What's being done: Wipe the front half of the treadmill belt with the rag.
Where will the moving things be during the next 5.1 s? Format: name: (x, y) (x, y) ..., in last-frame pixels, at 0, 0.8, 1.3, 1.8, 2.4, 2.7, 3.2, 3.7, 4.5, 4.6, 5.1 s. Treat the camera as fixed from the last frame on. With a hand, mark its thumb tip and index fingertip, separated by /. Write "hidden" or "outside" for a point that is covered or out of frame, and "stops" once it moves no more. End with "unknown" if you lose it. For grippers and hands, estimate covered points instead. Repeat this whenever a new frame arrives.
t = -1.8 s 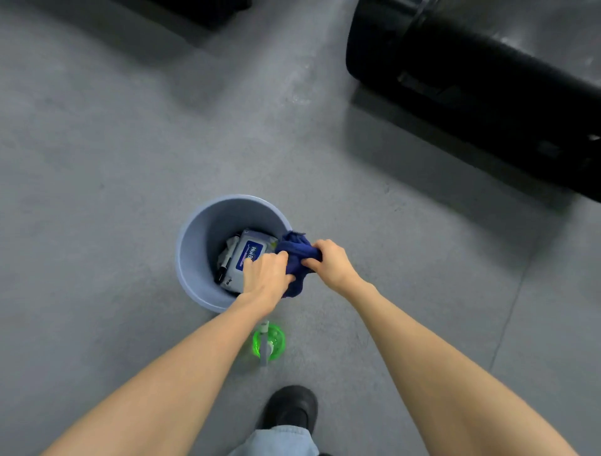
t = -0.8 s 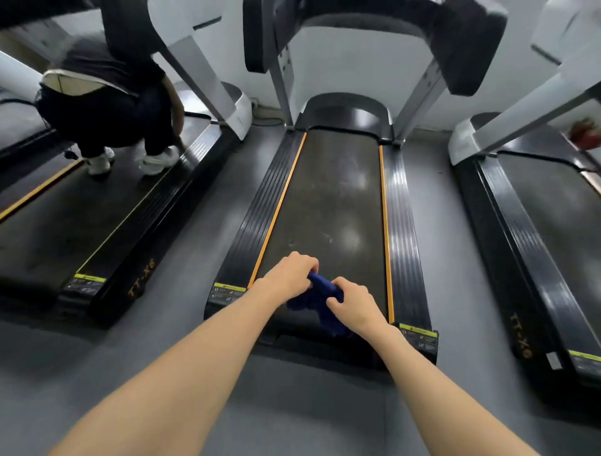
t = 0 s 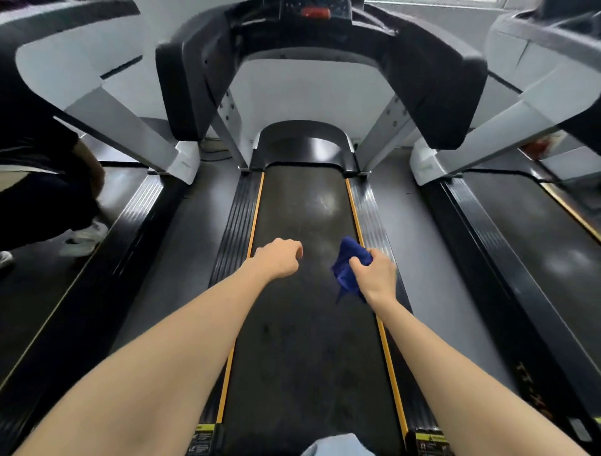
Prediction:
dark blue rag: (349, 267) (347, 155) (314, 168) (307, 171) (294, 157) (288, 169) (275, 167) (272, 169) (272, 169) (276, 168) (284, 163)
left hand: (285, 259)/(301, 255) (299, 151)/(310, 140) (290, 160)/(292, 156) (289, 171)/(289, 169) (262, 172)/(261, 174) stops
right hand: (357, 260)/(358, 263) (348, 145)/(352, 148) (314, 162)/(318, 167) (309, 168)/(308, 168) (296, 160)/(295, 156) (285, 173)/(285, 168) (278, 173)/(272, 166) (272, 175)/(266, 168) (279, 176)/(271, 171) (279, 172)/(275, 167) (283, 165)/(283, 163)

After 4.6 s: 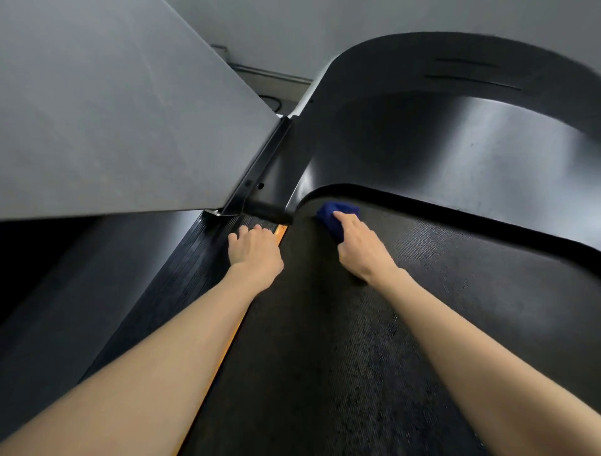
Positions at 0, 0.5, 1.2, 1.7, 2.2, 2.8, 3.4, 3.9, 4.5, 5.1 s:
dark blue rag: (338, 220) (374, 205) (352, 214) (392, 219) (448, 233) (417, 245) (357, 245) (306, 235) (311, 251) (303, 252)
left hand: (269, 253)/(263, 233) (273, 252)/(264, 237) (271, 254)/(263, 233) (263, 259)/(264, 223) (264, 260)/(264, 223) (265, 259)/(262, 228) (251, 256)/(260, 223) (249, 251)/(261, 229) (253, 256)/(261, 228) (255, 258)/(261, 227)
right hand: (343, 242)/(334, 212) (368, 216)/(369, 206) (363, 237)/(351, 223) (402, 238)/(396, 228) (448, 252)/(446, 241) (416, 274)/(407, 253) (373, 270)/(354, 244) (319, 249)/(316, 219) (312, 241)/(310, 221) (294, 267)/(305, 239)

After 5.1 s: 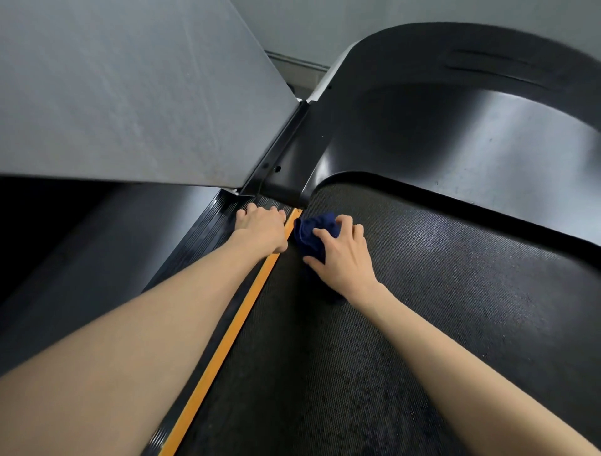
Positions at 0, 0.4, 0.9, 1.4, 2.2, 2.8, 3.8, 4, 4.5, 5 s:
dark blue rag: (317, 236) (301, 255) (301, 259) (321, 201) (323, 258) (317, 245) (463, 269) (362, 289) (390, 271) (491, 235)
left hand: (271, 239)/(277, 209) (273, 239)/(280, 206) (271, 240)/(279, 203) (271, 242)/(279, 205) (271, 246)/(279, 208) (266, 248)/(268, 234) (277, 273)/(269, 239) (289, 268)/(272, 250) (340, 261)/(339, 227) (348, 258)/(356, 223)
right hand: (308, 250)/(320, 223) (310, 273)/(290, 253) (322, 274)/(301, 261) (332, 214)/(322, 206) (341, 275)/(322, 257) (341, 257)/(324, 241) (467, 285)/(464, 270) (375, 318)/(353, 290) (413, 289)/(394, 268) (492, 244)/(488, 237)

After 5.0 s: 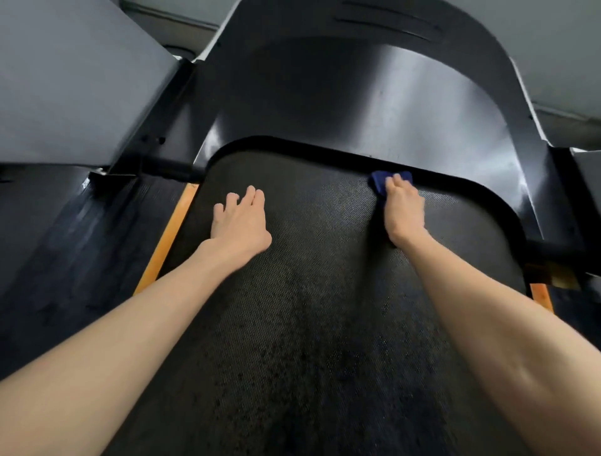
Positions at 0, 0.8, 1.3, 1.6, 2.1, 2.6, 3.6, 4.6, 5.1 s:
dark blue rag: (390, 185) (326, 183) (379, 181) (269, 224) (315, 211) (379, 210) (320, 224) (195, 238) (164, 312)
left hand: (253, 229)/(257, 190) (213, 231)/(177, 192) (194, 224)/(180, 189) (189, 222)/(181, 187) (196, 230)/(182, 188) (190, 232)/(181, 186) (178, 242)/(178, 211) (120, 270)/(146, 241) (137, 269)/(145, 248)
right hand: (391, 193)/(389, 188) (341, 197)/(334, 175) (385, 191)/(381, 184) (290, 242)/(270, 223) (324, 234)/(316, 211) (375, 236)/(374, 216) (332, 239)/(320, 213) (213, 263)/(189, 237) (195, 325)/(154, 303)

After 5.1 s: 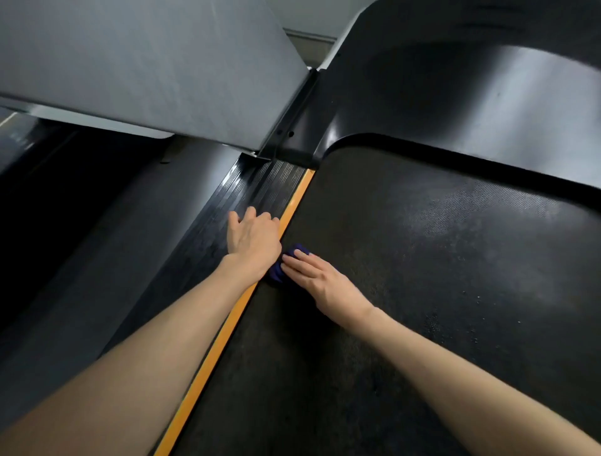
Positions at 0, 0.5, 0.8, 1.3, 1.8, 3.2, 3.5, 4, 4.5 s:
dark blue rag: (286, 263) (309, 267) (423, 240) (418, 238) (409, 237) (341, 260) (444, 237) (495, 234) (486, 221)
left hand: (272, 227)/(276, 213) (282, 231)/(277, 228) (280, 237)/(276, 230) (277, 236)/(275, 224) (270, 233)/(275, 222) (281, 240)/(276, 218) (287, 242)/(276, 223) (299, 236)/(288, 238) (301, 238)/(291, 242)
right hand: (307, 279)/(281, 255) (311, 286)/(292, 253) (434, 261)/(429, 230) (424, 259)/(423, 232) (415, 251)/(413, 222) (355, 279)/(343, 256) (456, 252)/(452, 227) (496, 242)/(495, 226) (491, 238)/(486, 221)

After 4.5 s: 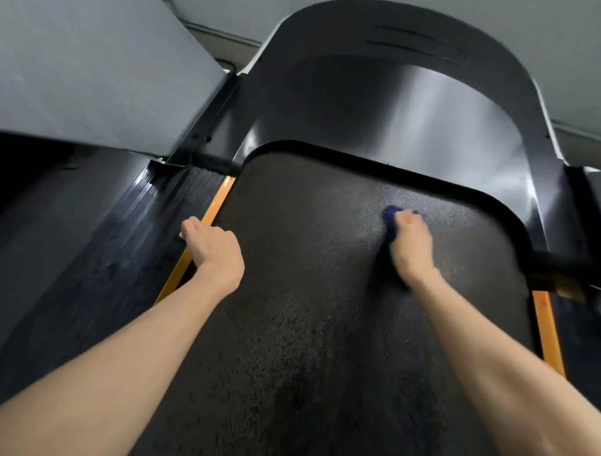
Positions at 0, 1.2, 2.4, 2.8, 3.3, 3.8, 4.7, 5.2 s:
dark blue rag: (397, 224) (386, 194) (394, 239) (371, 246) (389, 278) (384, 256) (480, 271) (476, 217)
left hand: (218, 251)/(207, 256) (221, 252)/(208, 254) (203, 246)/(199, 247) (207, 243)/(198, 243) (368, 270)/(381, 258) (402, 282)/(394, 257) (459, 299)/(476, 282) (478, 222)/(482, 218)
right hand: (401, 239)/(397, 224) (385, 209)/(384, 194) (400, 248)/(396, 230) (378, 262)/(376, 230) (431, 271)/(420, 277) (554, 334)/(537, 316) (557, 303)/(559, 302) (546, 308)/(552, 304)

